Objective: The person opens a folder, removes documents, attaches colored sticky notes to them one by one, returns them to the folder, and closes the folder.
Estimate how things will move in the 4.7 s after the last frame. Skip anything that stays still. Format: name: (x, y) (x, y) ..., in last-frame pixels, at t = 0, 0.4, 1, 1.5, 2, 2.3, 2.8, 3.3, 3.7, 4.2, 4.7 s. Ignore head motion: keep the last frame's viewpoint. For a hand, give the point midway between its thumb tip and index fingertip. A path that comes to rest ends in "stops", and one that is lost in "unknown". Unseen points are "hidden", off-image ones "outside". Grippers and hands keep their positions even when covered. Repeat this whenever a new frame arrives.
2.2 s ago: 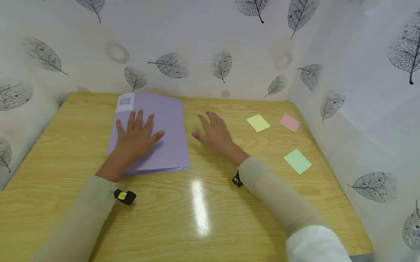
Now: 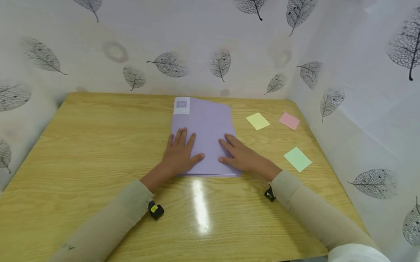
purple folder: (204, 137) (205, 136) (205, 135) (205, 135) (205, 131) (200, 127) (167, 139) (162, 133) (161, 135) (161, 137) (159, 139)

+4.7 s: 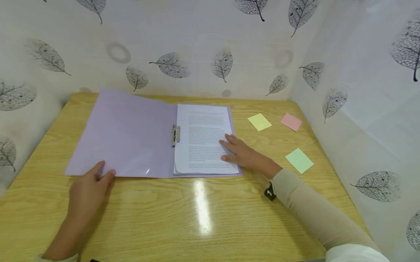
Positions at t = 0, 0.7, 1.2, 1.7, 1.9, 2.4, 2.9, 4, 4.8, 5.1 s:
purple folder: (159, 138) (164, 125) stops
left hand: (107, 166) (152, 152) (175, 138) (173, 143) (173, 144) (173, 142) (173, 130) (174, 113) (171, 112) (167, 124)

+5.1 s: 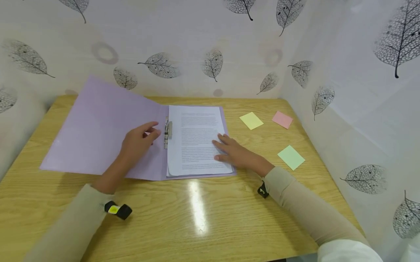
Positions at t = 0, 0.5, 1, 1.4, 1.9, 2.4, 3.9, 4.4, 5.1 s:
purple folder: (157, 143) (157, 143) (153, 139) (153, 138) (149, 138) (127, 136) hidden hidden (55, 130)
left hand: (158, 126) (137, 159) (120, 169) (126, 162) (117, 160) (90, 161) unknown

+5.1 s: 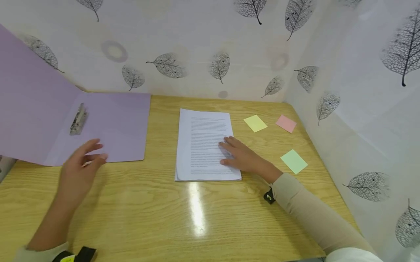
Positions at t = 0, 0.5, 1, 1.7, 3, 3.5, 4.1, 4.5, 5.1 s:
stack of printed white pages: (207, 144) (206, 145) (203, 149) (200, 150) stops
yellow sticky note pad: (255, 123) (255, 123) (255, 123) (253, 122) (254, 125) (235, 123) (200, 135) (197, 134) (195, 135)
left hand: (100, 148) (178, 151) (178, 160) unknown
right hand: (220, 152) (224, 151) (220, 155) (250, 123) (258, 120) (241, 119) (207, 133) (203, 132) (199, 136)

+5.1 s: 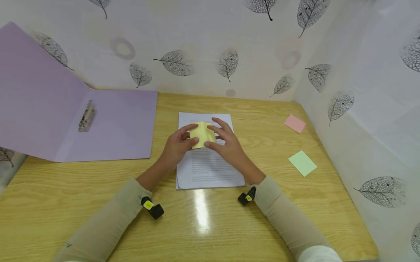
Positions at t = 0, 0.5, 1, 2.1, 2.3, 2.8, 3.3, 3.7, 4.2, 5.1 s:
yellow sticky note pad: (202, 135) (204, 136) (204, 141) (202, 146) (201, 147) (206, 148) (200, 141) (196, 139) (157, 159) (127, 189)
single yellow sticky note: hidden hidden hidden (200, 136) (200, 135) (202, 138) (210, 135) (216, 128) (224, 128) (230, 134)
left hand: (198, 132) (196, 129) (197, 129) (197, 132) (195, 132) (198, 134) (192, 130) (186, 129) (147, 147) (123, 174)
right hand: (205, 135) (207, 135) (204, 139) (199, 146) (201, 142) (204, 141) (215, 133) (224, 126) (232, 126) (238, 132)

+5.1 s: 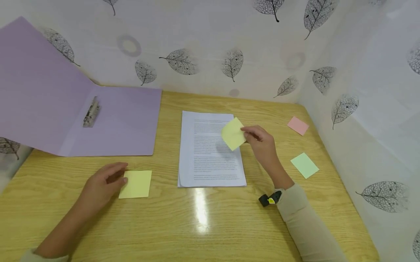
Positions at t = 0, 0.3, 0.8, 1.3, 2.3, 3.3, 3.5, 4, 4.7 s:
single yellow sticky note: (234, 134) (233, 135) (223, 140) (219, 145) (212, 152) (202, 169) stops
left hand: (127, 171) (130, 164) (179, 148) (207, 137) (205, 140) (194, 159) stops
right hand: (242, 132) (241, 134) (232, 138) (224, 144) (221, 143) (211, 161) stops

